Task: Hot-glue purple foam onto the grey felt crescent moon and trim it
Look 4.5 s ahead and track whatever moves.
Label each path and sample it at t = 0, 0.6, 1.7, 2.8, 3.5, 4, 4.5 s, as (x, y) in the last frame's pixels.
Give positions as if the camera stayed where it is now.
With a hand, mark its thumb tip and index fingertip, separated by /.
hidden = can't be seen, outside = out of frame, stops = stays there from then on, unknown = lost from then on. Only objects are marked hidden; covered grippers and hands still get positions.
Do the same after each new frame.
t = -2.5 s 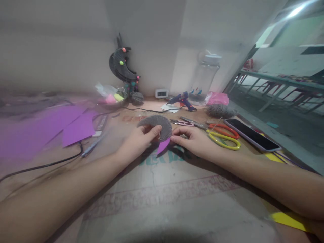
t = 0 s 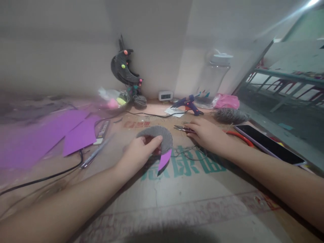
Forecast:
grey crescent moon with purple tip: (163, 135) (166, 133) (157, 136) (156, 128) stops
blue hot glue gun: (188, 103) (188, 103) (188, 103) (187, 102) (212, 104) (204, 153) (202, 153)
left hand: (162, 137)/(158, 150) (166, 135)/(161, 147) (163, 139)/(165, 135) (161, 132)/(157, 141) (163, 136)/(159, 142) stops
right hand: (188, 132)/(184, 127) (185, 128)/(181, 127) (184, 132)/(180, 126) (191, 111)/(194, 101) (200, 115)/(198, 114) (193, 160)/(199, 156) (192, 158)/(199, 157)

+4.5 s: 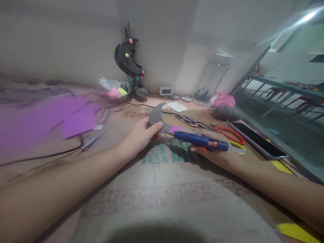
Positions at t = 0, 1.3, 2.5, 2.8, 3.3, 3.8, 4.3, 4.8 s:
blue hot glue gun: (199, 141) (200, 140) (202, 136) (203, 136) (209, 122) (193, 97) (187, 100) (189, 100)
right hand: (190, 147)/(196, 146) (191, 146)/(198, 146) (196, 140)/(201, 142) (195, 140)/(201, 141) (201, 126)/(202, 131) (188, 102)/(189, 101) (185, 105)/(188, 104) (187, 129)/(186, 127)

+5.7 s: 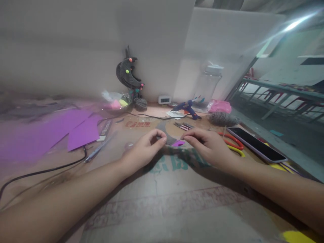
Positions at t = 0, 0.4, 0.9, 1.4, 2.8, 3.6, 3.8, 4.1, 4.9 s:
left hand: (167, 138)/(165, 141) (165, 136)/(161, 122) (165, 138)/(166, 142) (167, 138)/(168, 140) (171, 151)/(172, 147) (171, 146)/(171, 147) (169, 146)/(170, 146) (167, 143)/(168, 142) (174, 152)/(172, 135)
right hand: (184, 137)/(183, 142) (188, 139)/(186, 142) (186, 141)/(185, 144) (184, 142)/(186, 145) (186, 146)/(185, 147) (185, 144)/(184, 147) (188, 138)/(185, 135) (190, 140)/(190, 144) (181, 151)/(182, 158)

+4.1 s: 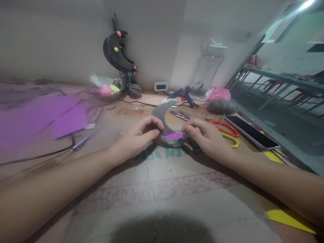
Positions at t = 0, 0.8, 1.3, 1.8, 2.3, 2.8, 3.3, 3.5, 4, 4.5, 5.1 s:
grey crescent moon with purple tip: (160, 117) (162, 127) (164, 130) (168, 133) (169, 130) (171, 127) (170, 128) (170, 127) (170, 127) (163, 121) (162, 123)
left hand: (160, 130)/(162, 130) (167, 140)/(166, 122) (167, 139)/(168, 124) (169, 146)/(174, 128) (168, 140)/(171, 130) (163, 125)/(162, 126) (168, 131)/(163, 138) (167, 132)/(162, 140) (168, 133)/(163, 140) (162, 122)/(159, 132) (166, 128)/(162, 115)
right hand: (185, 127)/(185, 132) (175, 138)/(176, 145) (175, 141)/(176, 148) (171, 136)/(175, 141) (171, 137)/(175, 143) (173, 136)/(177, 141) (172, 137)/(175, 144) (168, 144)/(175, 144) (169, 144)/(176, 144) (174, 137)/(170, 133) (171, 138)/(172, 143)

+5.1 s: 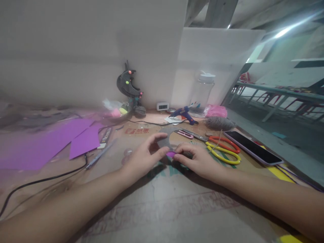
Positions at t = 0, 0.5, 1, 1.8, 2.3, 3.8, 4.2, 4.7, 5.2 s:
grey crescent moon with purple tip: (165, 142) (164, 143) (164, 143) (164, 139) (154, 144) (161, 138) (157, 135) stops
blue hot glue gun: (183, 113) (183, 113) (183, 113) (183, 113) (183, 113) (197, 106) (199, 142) (194, 156) (193, 157)
left hand: (169, 147)/(164, 134) (169, 153)/(170, 142) (167, 151)/(170, 143) (166, 147)/(163, 128) (167, 146)/(168, 146) (162, 141)/(157, 153) (160, 137)/(157, 149) (158, 139)/(156, 154) (158, 140)/(155, 153)
right hand: (174, 155)/(175, 160) (172, 158)/(174, 162) (174, 155)/(175, 162) (175, 158)/(176, 158) (177, 162)/(174, 164) (189, 113)/(193, 120) (188, 150)/(191, 151) (184, 166)/(192, 163) (183, 167)/(190, 163)

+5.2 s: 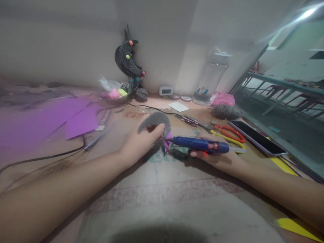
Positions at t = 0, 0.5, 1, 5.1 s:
blue hot glue gun: (199, 144) (199, 144) (200, 143) (191, 100)
left hand: (162, 125)/(159, 138) (162, 125)/(158, 139) (162, 125)/(158, 141) (161, 126)/(160, 113)
right hand: (188, 153)/(195, 150) (188, 153)/(195, 151) (189, 150)/(198, 149) (177, 147)/(175, 153)

